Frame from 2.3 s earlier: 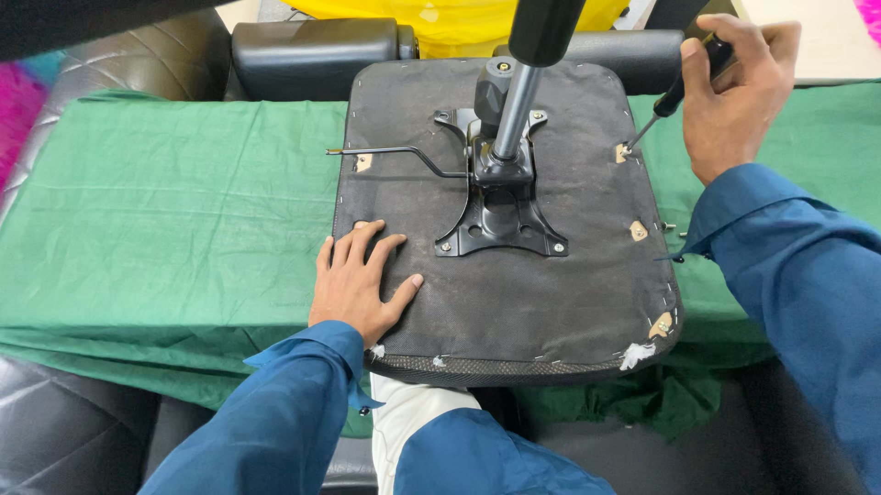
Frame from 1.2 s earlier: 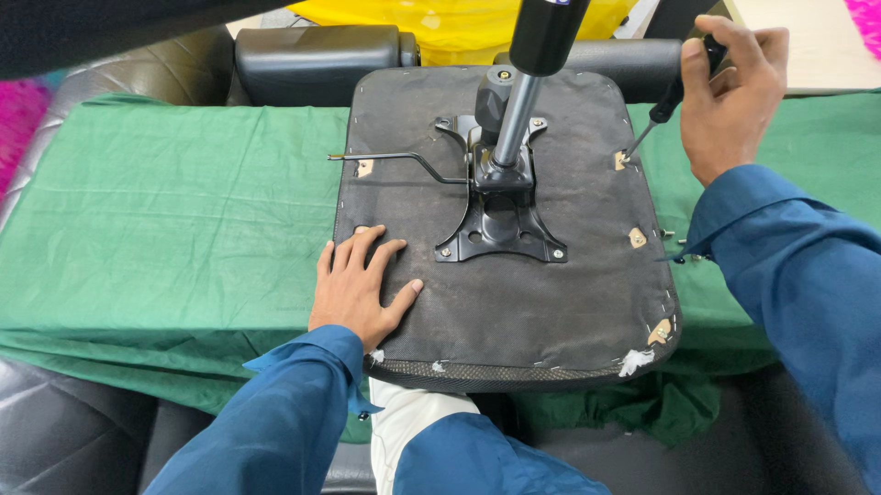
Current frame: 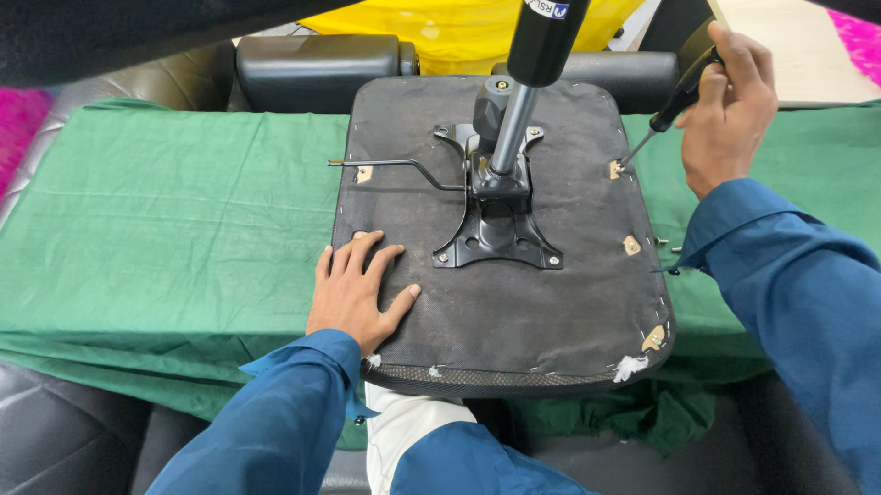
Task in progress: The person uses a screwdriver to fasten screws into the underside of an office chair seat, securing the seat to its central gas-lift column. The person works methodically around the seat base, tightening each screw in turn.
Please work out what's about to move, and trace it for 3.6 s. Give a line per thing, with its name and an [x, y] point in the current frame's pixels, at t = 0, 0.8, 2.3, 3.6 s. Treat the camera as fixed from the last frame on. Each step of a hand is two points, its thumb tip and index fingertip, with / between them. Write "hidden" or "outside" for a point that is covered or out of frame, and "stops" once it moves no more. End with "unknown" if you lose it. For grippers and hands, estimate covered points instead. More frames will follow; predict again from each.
right hand: [715, 72]/[710, 33] [703, 63]/[713, 49] [714, 80]/[712, 41] [692, 66]/[697, 40]

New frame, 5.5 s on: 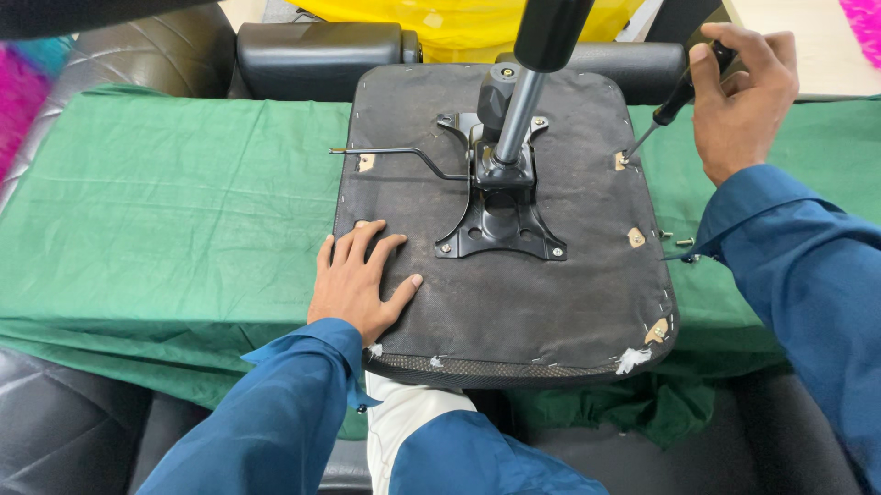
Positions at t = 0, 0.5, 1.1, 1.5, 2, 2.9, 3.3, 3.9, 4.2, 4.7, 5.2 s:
right hand: [705, 55]/[706, 31] [709, 59]/[708, 30] [709, 61]/[716, 24] [715, 61]/[713, 27] [722, 57]/[721, 24] [703, 61]/[715, 27] [705, 58]/[711, 35] [709, 63]/[710, 27] [695, 58]/[696, 27] [683, 66]/[686, 35] [675, 60]/[687, 33]

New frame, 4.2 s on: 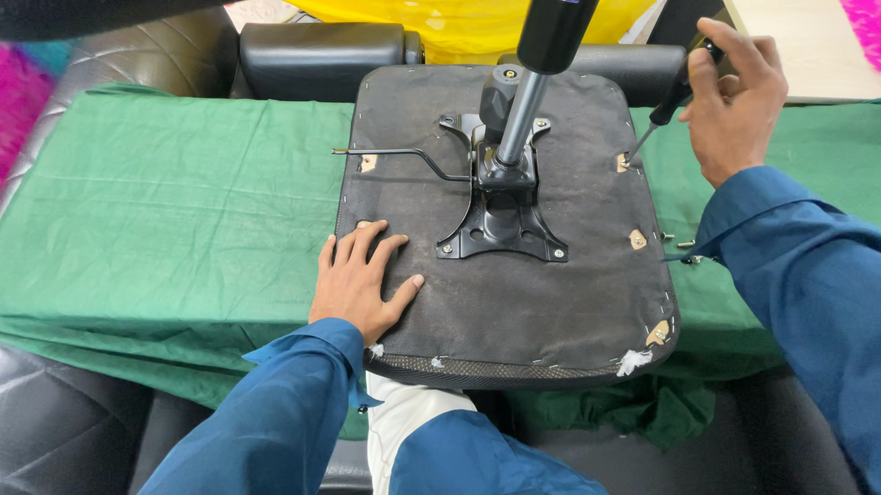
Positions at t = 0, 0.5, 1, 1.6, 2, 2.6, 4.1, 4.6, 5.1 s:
right hand: [698, 60]/[699, 28] [687, 68]/[690, 36] [678, 61]/[690, 34] [709, 61]/[712, 29] [707, 60]/[707, 34] [725, 66]/[723, 32] [700, 68]/[701, 40] [704, 66]/[708, 31] [707, 67]/[710, 28]

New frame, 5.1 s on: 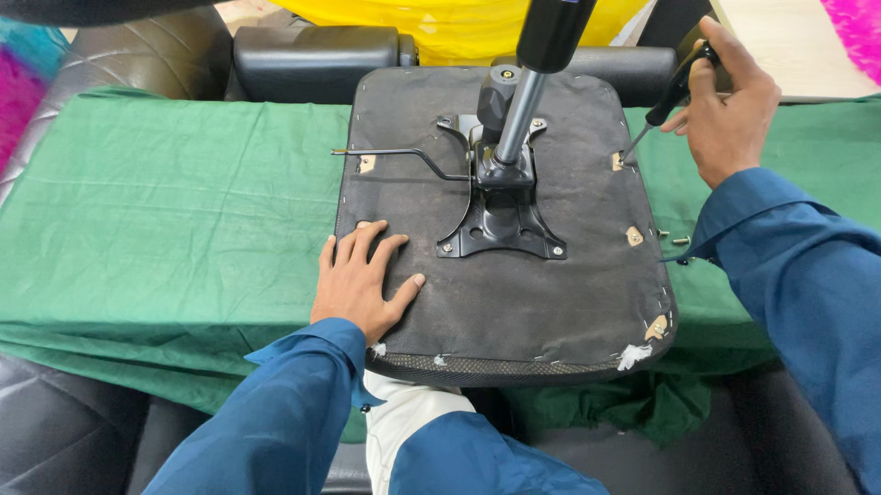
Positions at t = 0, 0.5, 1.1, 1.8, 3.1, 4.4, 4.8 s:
black-handled screwdriver: [668, 102] [667, 103] [666, 103] [669, 109] [595, 223] stops
small silver screw: [663, 234] [663, 234] [663, 234] [663, 234] [660, 231] hidden [643, 177]
right hand: [698, 65]/[701, 27] [694, 73]/[701, 33] [684, 70]/[702, 35] [679, 83]/[704, 59] [671, 228]/[676, 216] [698, 204]/[692, 194] [644, 188]/[652, 179]

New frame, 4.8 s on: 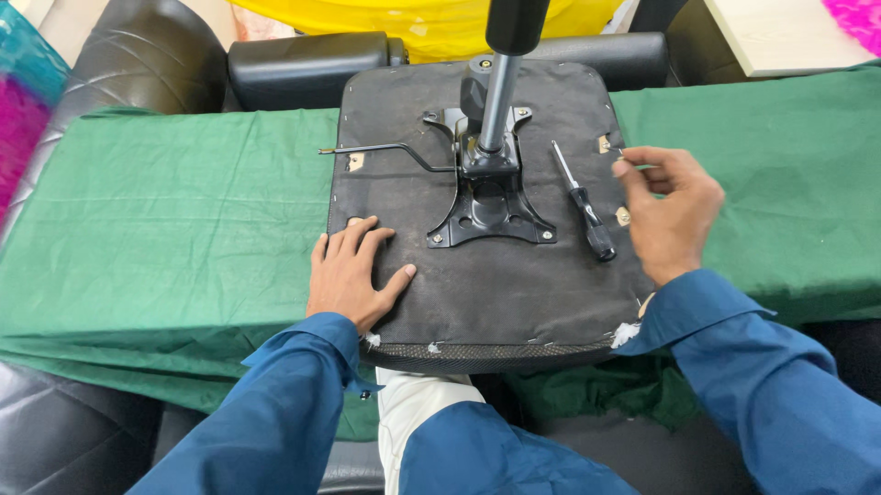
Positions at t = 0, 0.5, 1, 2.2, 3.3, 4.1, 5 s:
black-handled screwdriver: [585, 206] [585, 206] [585, 206] [595, 222] [381, 264] [334, 274] [301, 284]
small silver screw: [621, 154] [517, 197] [506, 205] [337, 315] [337, 317] [328, 327] [326, 328]
left hand: [412, 267]/[389, 230] [501, 206]/[505, 201] [496, 217]/[500, 205] [335, 317]/[331, 296] [344, 326]/[337, 310] stops
right hand: [621, 165]/[629, 155] [526, 195]/[525, 182] [520, 198]/[517, 192] [607, 232]/[629, 217] [382, 263]/[378, 199] [321, 283]/[304, 219] [285, 279]/[247, 240]

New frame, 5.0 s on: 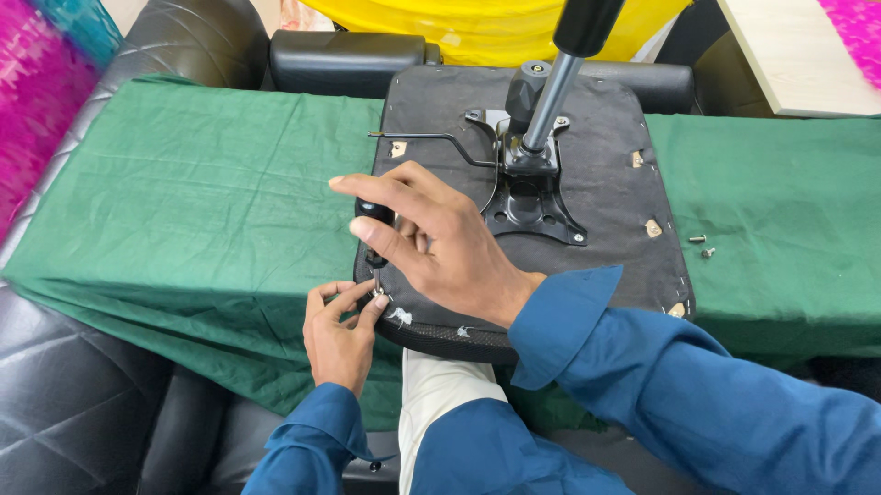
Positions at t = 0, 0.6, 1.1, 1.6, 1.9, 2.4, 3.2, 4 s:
black-handled screwdriver: [374, 241] [380, 242] [387, 239] [393, 239] [391, 246] stops
right hand: [367, 231]/[340, 188] [379, 232]/[346, 187] [379, 231]/[359, 183] [389, 230]/[364, 189] [380, 247]/[360, 206] [379, 235]/[360, 199] [380, 227]/[349, 189] [374, 236]/[351, 202]

